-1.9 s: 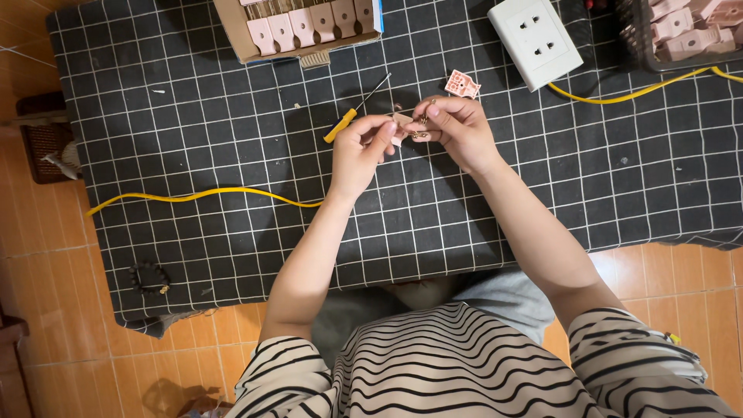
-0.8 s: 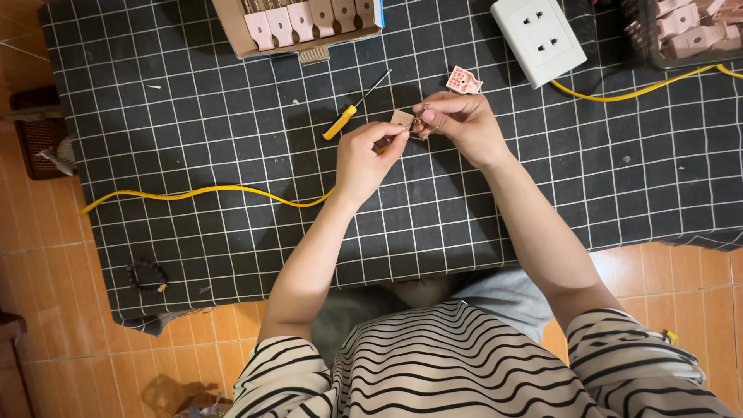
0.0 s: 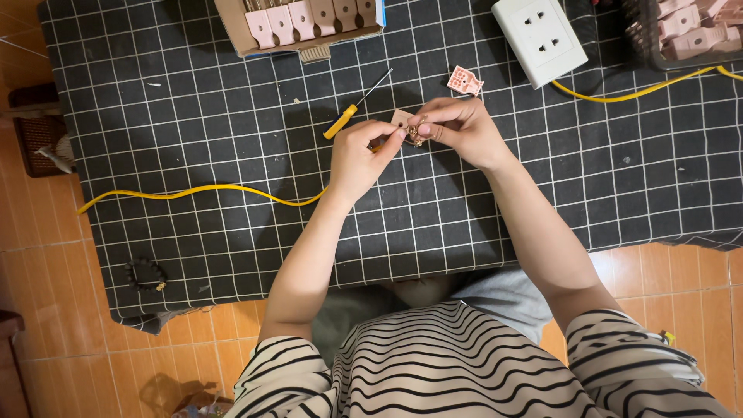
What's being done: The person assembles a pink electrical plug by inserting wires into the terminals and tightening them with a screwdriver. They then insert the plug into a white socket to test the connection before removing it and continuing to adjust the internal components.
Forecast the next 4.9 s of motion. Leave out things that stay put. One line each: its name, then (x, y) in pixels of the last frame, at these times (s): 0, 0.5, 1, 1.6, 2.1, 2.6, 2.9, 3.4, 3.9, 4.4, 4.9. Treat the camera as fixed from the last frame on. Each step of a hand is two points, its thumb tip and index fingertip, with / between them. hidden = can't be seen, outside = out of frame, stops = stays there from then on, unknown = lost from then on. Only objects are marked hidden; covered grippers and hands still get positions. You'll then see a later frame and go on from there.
yellow and blue screwdriver: (351, 110) (351, 110) (351, 110) (351, 110) (347, 102) (358, 120) (360, 121) (360, 117) stops
yellow cable: (247, 189) (246, 188) (247, 189) (245, 185) (245, 172) stops
brass plug prongs: (416, 134) (417, 135) (417, 133) (421, 125) (432, 104) (432, 104) stops
left hand: (403, 131)/(404, 137) (403, 137)/(410, 133) (404, 135)/(408, 134) (364, 117)/(363, 104) (330, 98)/(335, 91) (360, 123)/(358, 118) (363, 121)/(360, 119) (353, 112)/(357, 108) (347, 110)/(348, 90) (356, 118)/(352, 81) (351, 112)/(346, 74)
right hand: (415, 131)/(410, 121) (417, 125)/(410, 121) (417, 119)/(411, 116) (416, 118)/(416, 113) (431, 93)/(429, 92) (431, 97)/(430, 94) (429, 100)/(430, 96) stops

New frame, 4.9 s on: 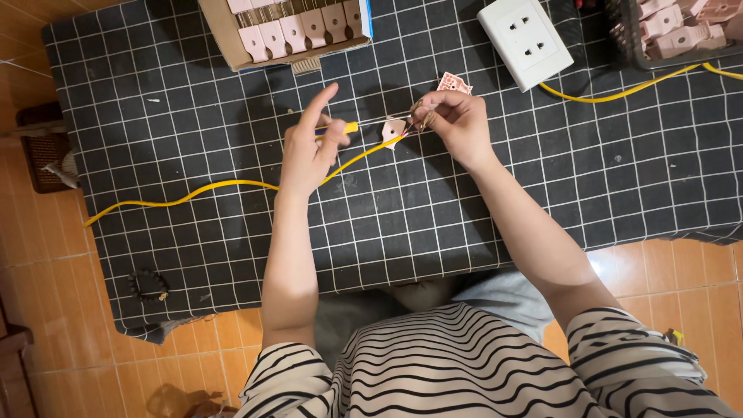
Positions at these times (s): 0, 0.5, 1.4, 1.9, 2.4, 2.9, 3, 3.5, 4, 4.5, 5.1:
yellow and blue screwdriver: (352, 127) (351, 129) (362, 129) (337, 108) (336, 115) stops
yellow cable: (247, 182) (245, 183) (250, 179) (249, 178) (248, 178) (248, 178) (247, 178) (247, 179) (259, 184) (261, 191) (261, 219)
pink plug base with ribbed interior: (453, 84) (453, 84) (453, 84) (453, 84) (453, 84) (450, 86) (452, 87) (458, 85) (434, 91) (428, 90) (392, 138)
brass plug prongs: (420, 116) (420, 118) (431, 112) (432, 107) (431, 105) (416, 78) (416, 77) (417, 78) (436, 81) (426, 82) (392, 135)
left hand: (341, 121)/(335, 85) (351, 132)/(349, 98) (358, 136)/(367, 124) (338, 113)/(337, 103) (380, 141)/(380, 130) (377, 129)/(375, 124) (376, 129)/(376, 123) (379, 132)/(382, 123) (403, 143)/(404, 133) (405, 146)/(402, 145) (379, 131)/(390, 119)
right hand: (414, 108)/(417, 105) (414, 110)/(415, 105) (422, 106)/(424, 104) (423, 98)/(426, 99) (423, 95)/(425, 96) (455, 80)/(459, 62) (446, 91)/(456, 62) (443, 86)/(455, 76) (438, 85)/(425, 74) (425, 95)/(420, 73) (385, 144)/(375, 127)

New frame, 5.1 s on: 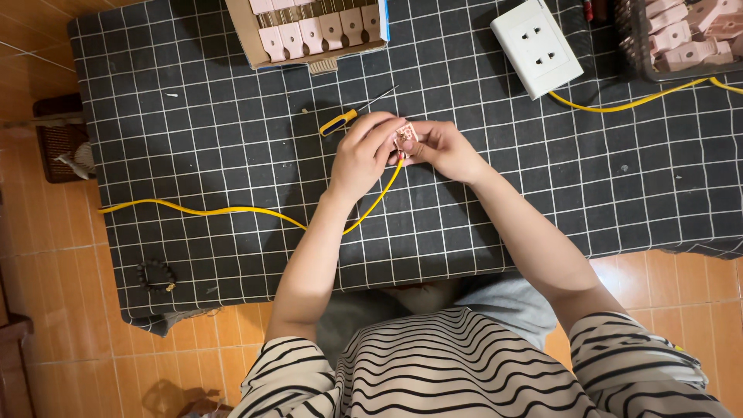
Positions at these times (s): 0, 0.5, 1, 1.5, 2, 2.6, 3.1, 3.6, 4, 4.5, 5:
yellow cable: (273, 212) (272, 213) (272, 214) (273, 214) (274, 214) (278, 187) (279, 187) (280, 191) (279, 207) stops
pink plug base with ribbed interior: (405, 138) (406, 141) (406, 141) (409, 143) (412, 139) (440, 107) (445, 111) (436, 117) (413, 136) (407, 145) (406, 148)
brass plug prongs: (404, 136) (404, 140) (403, 142) hidden hidden (447, 98) (450, 95) (438, 99) (411, 122) (399, 135) (400, 140)
left hand: (392, 132)/(403, 120) (389, 137)/(401, 127) (390, 138)/(402, 128) (394, 138)/(405, 132) (400, 135)/(407, 114) (427, 155)/(422, 162) (429, 156)/(425, 168) (417, 146)/(412, 136) (402, 133)/(408, 119) (392, 136)/(394, 131) (389, 135)/(398, 141)
right hand: (397, 145)/(387, 128) (399, 153)/(386, 132) (397, 156)/(384, 135) (398, 153)/(390, 146) (399, 141)/(393, 150) (450, 94)/(425, 90) (454, 98)/(430, 96) (443, 100)/(421, 105) (411, 123)/(397, 141) (403, 129)/(398, 152) (403, 135)/(394, 154)

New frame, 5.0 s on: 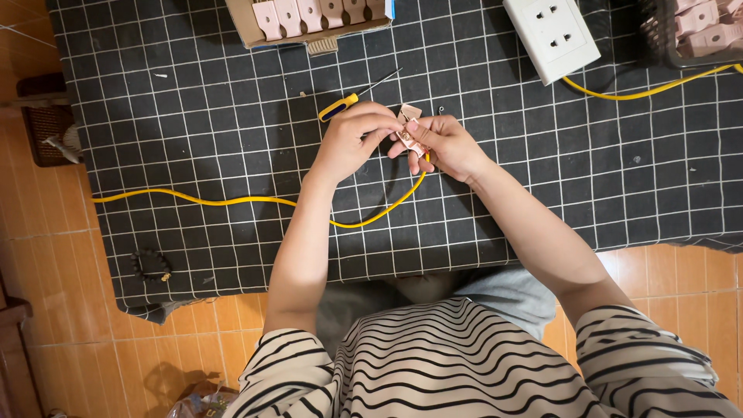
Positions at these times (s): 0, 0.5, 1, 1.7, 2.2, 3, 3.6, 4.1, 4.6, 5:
pink plug base with ribbed interior: (411, 137) (412, 138) (427, 120) (417, 122) (396, 166) (416, 121) (427, 119) (427, 117) (430, 109) (418, 109)
pink plug cover with screw hole: (410, 113) (410, 113) (410, 113) (410, 113) (410, 113) (393, 100) (422, 117) (421, 116) (423, 108) (417, 107)
brass plug prongs: (404, 128) (414, 114) (423, 101) (413, 108) (383, 152) (412, 103) (420, 97) (417, 92) stops
left hand: (392, 122)/(402, 129) (395, 124)/(403, 134) (420, 130)/(411, 87) (420, 134)/(417, 100) (380, 114)/(391, 98) (405, 120)/(391, 94) (418, 137)/(420, 119) (418, 137)/(423, 115) (422, 132)/(428, 113) (403, 116)/(385, 66)
right hand: (407, 122)/(397, 142) (406, 132)/(395, 144) (421, 106)/(409, 114) (409, 116)/(407, 127) (389, 167)/(378, 171) (409, 117)/(394, 116) (416, 115)/(407, 117) (430, 137)/(406, 105) (417, 122)/(405, 107) (415, 126)/(398, 109)

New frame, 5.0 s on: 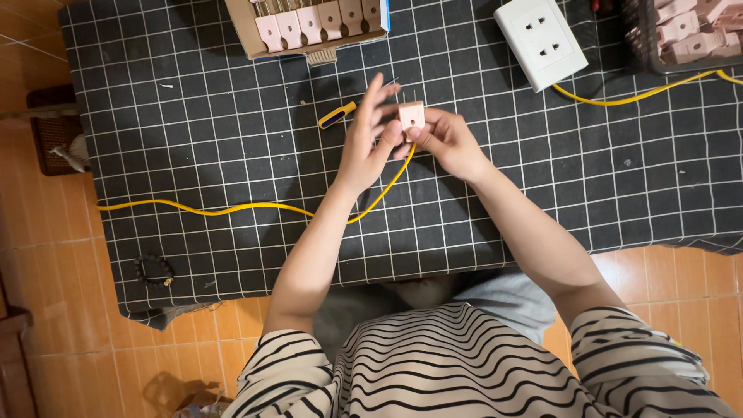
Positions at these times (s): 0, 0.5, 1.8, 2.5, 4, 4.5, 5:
yellow cable: (276, 206) (275, 207) (277, 223) (270, 216) (275, 205) stops
pink plug base with ribbed interior: (412, 117) (400, 137) (397, 135) (406, 121) (414, 113) (407, 116) (408, 116)
pink plug cover with screw hole: (411, 115) (399, 136) (396, 133) (403, 119) (414, 112) (406, 114) (408, 114)
brass plug prongs: (410, 96) hidden (394, 113) (400, 101) (413, 91) (404, 96) (405, 98)
left hand: (398, 124)/(380, 77) (383, 114)/(406, 118) (383, 95)/(385, 93) (398, 125)/(400, 122) (401, 111)/(411, 106) (389, 106)/(405, 117) (407, 120)/(412, 111)
right hand: (409, 133)/(394, 117) (397, 150)/(390, 150) (394, 147)/(388, 150) (397, 131)/(392, 119) (412, 123)/(413, 101) (405, 127)/(405, 105) (408, 130)/(410, 113)

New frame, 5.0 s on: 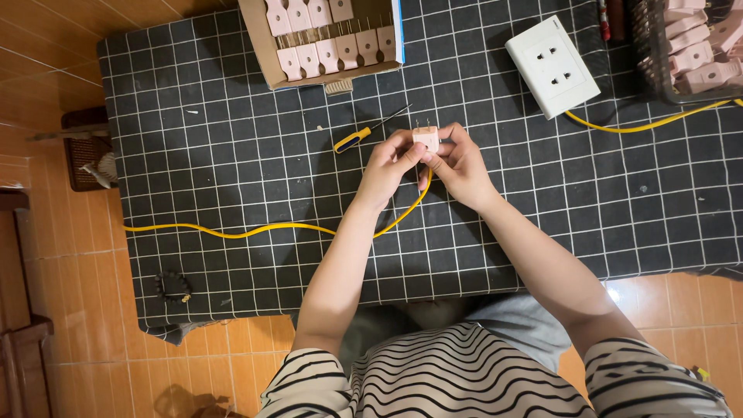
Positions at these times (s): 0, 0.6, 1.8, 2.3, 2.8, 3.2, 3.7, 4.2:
yellow and blue screwdriver: (365, 132) (365, 132) (365, 132) (365, 132) (365, 132) (365, 132) (371, 128) (398, 141)
yellow cable: (291, 225) (293, 223) (292, 226) (289, 226) (290, 225) (289, 224) (291, 207) (297, 201)
pink plug base with ribbed interior: (426, 140) (424, 134) (426, 139) (425, 137) (427, 137) (424, 137) (451, 115) (459, 109)
pink plug cover with screw hole: (426, 139) (424, 133) (425, 138) (425, 137) (426, 136) (423, 136) (451, 114) (459, 108)
brass plug prongs: (424, 123) (419, 117) (418, 120) (418, 123) (419, 120) (417, 119) (452, 94) (461, 88)
left hand: (426, 145)/(431, 136) (425, 138)/(417, 129) (421, 133)/(420, 121) (420, 133)/(421, 122) (420, 132)/(423, 122) (418, 131)/(415, 121) (365, 142)/(364, 120) (399, 145)/(396, 137)
right hand: (426, 154)/(428, 137) (421, 144)/(422, 136) (418, 149)/(422, 136) (419, 147)/(420, 135) (420, 146)/(420, 132) (418, 148)/(418, 134) (443, 126)/(444, 119) (451, 118)/(454, 114)

